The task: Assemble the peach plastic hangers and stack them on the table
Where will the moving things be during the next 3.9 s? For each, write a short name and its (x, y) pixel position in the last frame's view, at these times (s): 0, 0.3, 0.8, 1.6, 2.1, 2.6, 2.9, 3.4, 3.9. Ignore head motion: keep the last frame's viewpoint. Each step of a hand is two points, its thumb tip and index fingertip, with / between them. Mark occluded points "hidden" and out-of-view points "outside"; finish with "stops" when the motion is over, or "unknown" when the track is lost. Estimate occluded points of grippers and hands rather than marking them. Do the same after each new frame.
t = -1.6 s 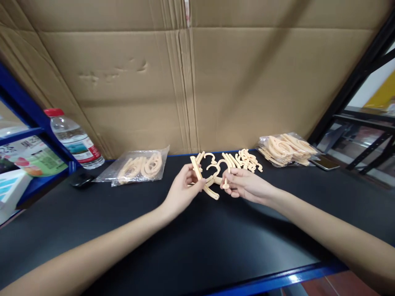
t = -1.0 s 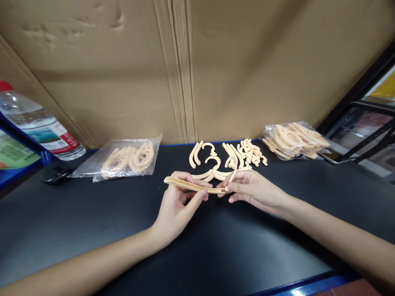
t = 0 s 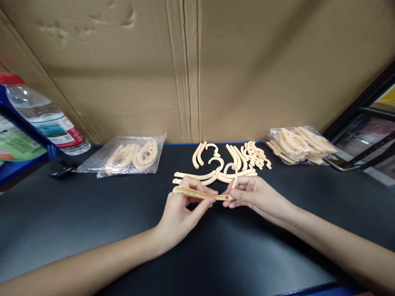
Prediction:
peach plastic hanger arm: (199, 194) (198, 194) (197, 187) (194, 185) (192, 185) (191, 183) (192, 184) (193, 186) (193, 189)
peach plastic hanger hook: (235, 182) (235, 176) (231, 172) (209, 176) (209, 174) (209, 173) (212, 179) (210, 191) (213, 192)
peach plastic hanger arm: (233, 155) (233, 155) (233, 155) (233, 155) (236, 151) (233, 147) (229, 165) (230, 175) (228, 177)
left hand: (213, 197)/(203, 197) (214, 197)/(203, 198) (211, 189)/(197, 176) (223, 200)/(219, 196) (222, 201)/(218, 198) (220, 198)/(216, 195) (222, 204)/(217, 198) (221, 208)/(215, 201) (221, 208)/(211, 203)
right hand: (228, 193)/(228, 195) (225, 193)/(228, 195) (227, 192)/(221, 193) (238, 166)/(233, 165) (235, 156)/(232, 158) (243, 169)/(242, 155) (226, 189)/(224, 181) (222, 200)/(223, 195) (219, 205)/(227, 200)

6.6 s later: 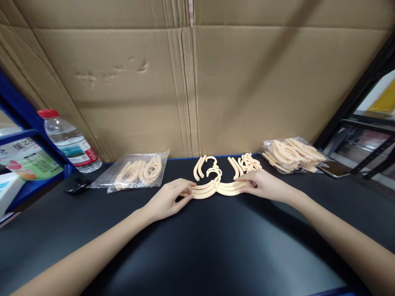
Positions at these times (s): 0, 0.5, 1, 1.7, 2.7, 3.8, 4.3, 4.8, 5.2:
peach plastic hanger arm: (196, 169) (196, 169) (196, 169) (196, 169) (196, 169) (191, 170) (198, 174) (187, 189) (189, 196)
peach plastic hanger hook: (213, 160) (213, 160) (213, 160) (213, 160) (213, 160) (216, 158) (242, 160) (224, 183) (224, 181)
left hand: (191, 196)/(192, 197) (191, 196)/(196, 191) (183, 197)/(194, 193) (187, 195)/(197, 193) (184, 189)/(191, 185) (198, 163)/(195, 161) (200, 166)/(198, 171) (202, 197)/(190, 189) (206, 205)/(196, 199)
right hand: (240, 190)/(237, 186) (251, 175)/(248, 169) (248, 189)/(242, 181) (247, 186)/(245, 179) (250, 175)/(248, 176) (216, 155)/(218, 155) (224, 170)/(231, 172) (221, 191)/(222, 191) (220, 198)/(217, 202)

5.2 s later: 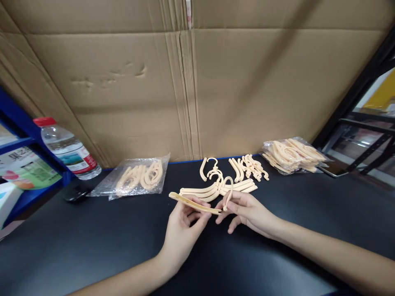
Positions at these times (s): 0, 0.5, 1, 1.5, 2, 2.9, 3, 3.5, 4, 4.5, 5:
peach plastic hanger arm: (194, 205) (202, 214) (199, 219) (197, 219) (198, 214) (193, 209) (193, 208) (192, 207) (191, 207) (193, 210) (193, 210)
peach plastic hanger hook: (230, 190) (230, 201) (226, 205) (226, 207) (232, 204) (214, 197) (213, 197) (212, 196) (208, 198) (214, 206) (214, 209)
peach plastic hanger arm: (236, 169) (236, 169) (236, 169) (236, 169) (236, 169) (235, 165) (235, 164) (238, 156) (227, 172) (226, 187) (225, 190)
left hand: (211, 213)/(201, 207) (218, 220)/(210, 214) (216, 225)/(208, 217) (217, 226)/(206, 219) (219, 222)/(207, 213) (219, 220)/(209, 215) (218, 219)/(209, 214) (216, 217)/(208, 213) (217, 219)/(207, 214) (220, 225)/(208, 217) (220, 225)/(208, 218)
right hand: (226, 205)/(222, 208) (228, 214)/(227, 215) (226, 218)/(226, 220) (224, 219)/(225, 221) (225, 218)/(227, 220) (239, 176)/(233, 178) (240, 178)/(233, 181) (249, 157)/(241, 155) (237, 193)/(235, 171) (222, 219)/(219, 208) (221, 222)/(220, 215)

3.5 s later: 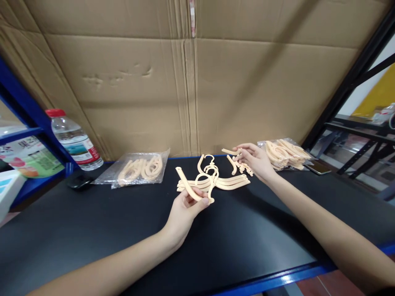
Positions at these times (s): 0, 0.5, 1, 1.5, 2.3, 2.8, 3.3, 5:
peach plastic hanger arm: (189, 189) (189, 189) (191, 192) (190, 192) (188, 193) (180, 184) (192, 183) hidden
peach plastic hanger hook: (207, 179) (204, 181) (208, 188) (208, 190) (211, 187) (197, 174) (214, 171) (214, 178)
peach plastic hanger arm: (233, 153) (222, 167) (220, 179) (220, 183) (220, 183) (223, 188) (232, 188) (232, 193)
left hand: (210, 199)/(203, 197) (210, 199)/(202, 197) (214, 204)/(203, 199) (213, 205)/(203, 200) (213, 204)/(201, 202) (203, 193)/(193, 192) (190, 185)/(186, 181) unknown
right hand: (240, 150)/(234, 150) (229, 179)/(228, 162) (215, 200)/(213, 193) (214, 203)/(213, 198) (213, 205)/(215, 202) (225, 186)/(227, 174) (239, 190)/(240, 189) (248, 194)/(245, 194)

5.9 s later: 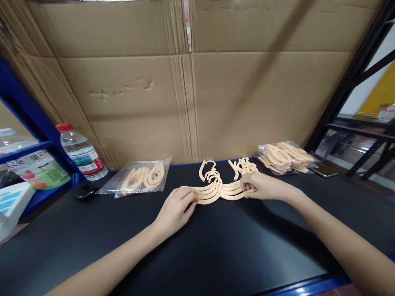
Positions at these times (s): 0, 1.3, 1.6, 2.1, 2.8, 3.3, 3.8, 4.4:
peach plastic hanger arm: (204, 201) (205, 201) (204, 202) (202, 205) (188, 201) stops
peach plastic hanger arm: (201, 171) (201, 171) (201, 171) (201, 171) (195, 173) (204, 207) (200, 201) (202, 203)
peach plastic hanger hook: (212, 164) (212, 164) (212, 164) (212, 164) (210, 161) (223, 175) (227, 185) (224, 190)
left hand: (195, 202)/(199, 204) (195, 202)/(198, 204) (194, 203)/(198, 205) (195, 201)/(200, 201) (202, 166)/(199, 162) (205, 197)/(201, 194) (203, 198)/(201, 195) (206, 202)/(204, 201)
right hand: (250, 194)/(248, 195) (249, 194)/(248, 195) (248, 196)/(246, 195) (220, 164)/(223, 167) (211, 162)/(214, 163) (227, 186)/(229, 183) (222, 200)/(222, 201) (221, 201)/(224, 203)

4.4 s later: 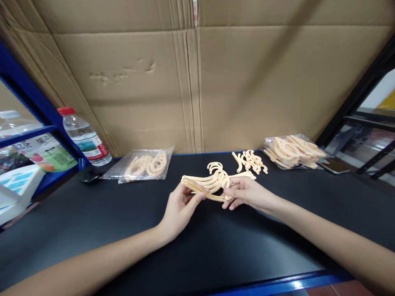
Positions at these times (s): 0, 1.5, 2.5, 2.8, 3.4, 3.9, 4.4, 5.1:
peach plastic hanger arm: (202, 192) (196, 193) (196, 184) (196, 187) (187, 194) (188, 194) (189, 196) (187, 192)
peach plastic hanger hook: (225, 181) (221, 181) (208, 180) (213, 182) (216, 185) (214, 192) (214, 194) (210, 179)
peach plastic hanger arm: (239, 162) (239, 162) (242, 149) (231, 158) (232, 169) (226, 175) (226, 179) (228, 175)
left hand: (206, 192)/(204, 190) (220, 203)/(214, 196) (216, 197)/(214, 199) (219, 199)/(216, 199) (219, 202)/(214, 199) (218, 205)/(215, 201) (219, 208)/(217, 204) (216, 197)/(210, 197)
right hand: (222, 192)/(225, 194) (218, 197)/(220, 194) (248, 149)/(246, 147) (242, 161)/(237, 163) (224, 190)/(223, 178) (220, 196)/(218, 188) (219, 201)/(220, 196) (216, 198)/(221, 191)

